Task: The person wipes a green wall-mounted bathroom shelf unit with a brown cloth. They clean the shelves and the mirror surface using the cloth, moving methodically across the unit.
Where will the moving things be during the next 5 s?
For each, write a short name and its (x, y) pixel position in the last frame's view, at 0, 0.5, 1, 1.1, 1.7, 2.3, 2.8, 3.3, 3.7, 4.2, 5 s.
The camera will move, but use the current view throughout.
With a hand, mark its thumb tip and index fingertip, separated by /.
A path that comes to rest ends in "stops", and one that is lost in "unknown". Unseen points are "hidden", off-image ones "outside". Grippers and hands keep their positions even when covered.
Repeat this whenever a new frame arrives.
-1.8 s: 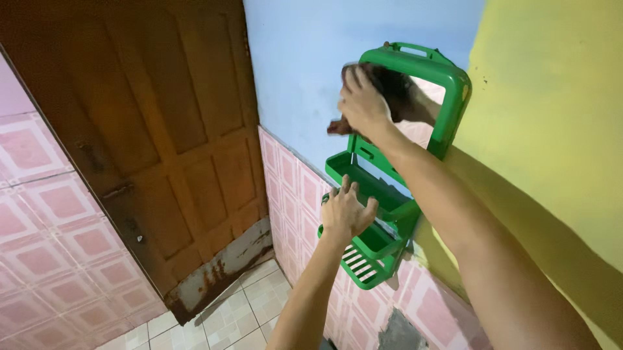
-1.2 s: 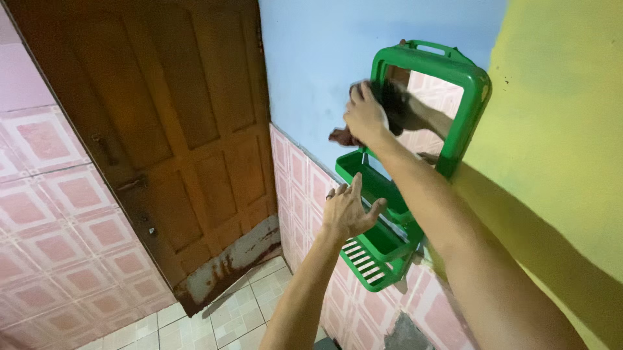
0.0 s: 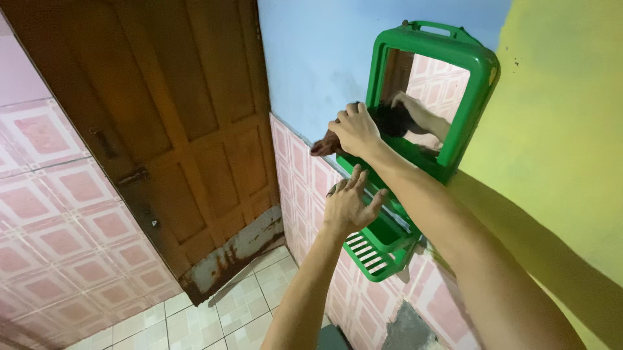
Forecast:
brown cloth: (337, 138) (346, 141) (361, 152) (370, 153) (372, 152) (365, 150) (357, 154) (363, 152) (379, 153) (374, 154) (371, 159)
left hand: (384, 194)/(362, 170) (382, 192)/(359, 165) (383, 197)/(353, 166) (384, 197)/(350, 163) (384, 196)/(345, 162) (340, 164)/(340, 147) (344, 166)/(344, 154) (341, 163)/(341, 152) (341, 165)/(338, 149) (344, 164)/(340, 150) (346, 166)/(341, 151)
right hand: (341, 132)/(337, 126) (354, 153)/(357, 143) (371, 160)/(372, 154) (381, 157)/(383, 152) (378, 159)/(381, 151) (371, 163)/(376, 155) (371, 169)/(369, 160) (380, 161)/(374, 149) (397, 159)/(397, 150) (387, 163)/(392, 157) (384, 166)/(378, 151)

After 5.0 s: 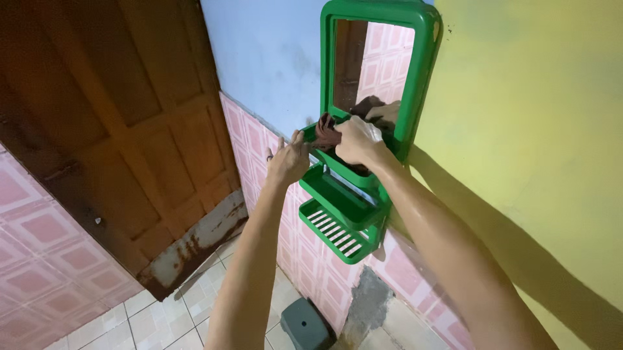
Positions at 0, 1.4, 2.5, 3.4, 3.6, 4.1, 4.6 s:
brown cloth: (330, 137) (386, 194) (383, 183) (382, 216) (407, 196) (385, 214) (374, 230)
left hand: (306, 146)/(300, 131) (361, 185)/(338, 158) (361, 188)/(340, 168) stops
right hand: (343, 143)/(336, 129) (370, 210)/(380, 196) (377, 203)/(385, 199) (373, 232)/(383, 227) (393, 214)/(405, 203) (373, 230)/(389, 224) (364, 238)/(380, 222)

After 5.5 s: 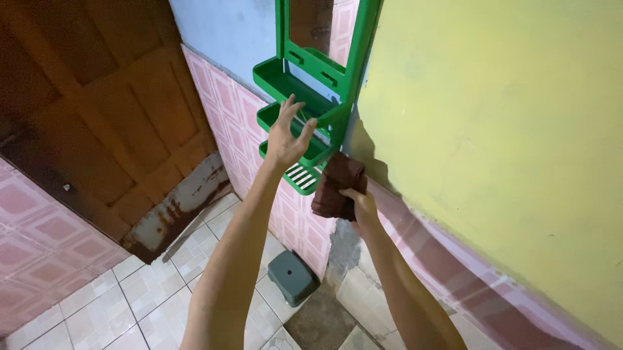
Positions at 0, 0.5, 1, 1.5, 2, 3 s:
brown cloth: (339, 187) (328, 189) (279, 187) (254, 157) (275, 130) (265, 103)
left hand: (314, 122)/(301, 104) (314, 167)/(315, 171) (271, 179)/(274, 180) (257, 156)/(250, 150) (298, 132)/(289, 123) (282, 105)/(271, 108)
right hand: (343, 190)/(342, 180) (343, 180)/(330, 178) (324, 165)/(331, 147) (312, 165)/(324, 152) (315, 169)/(324, 150) (318, 166)/(324, 150)

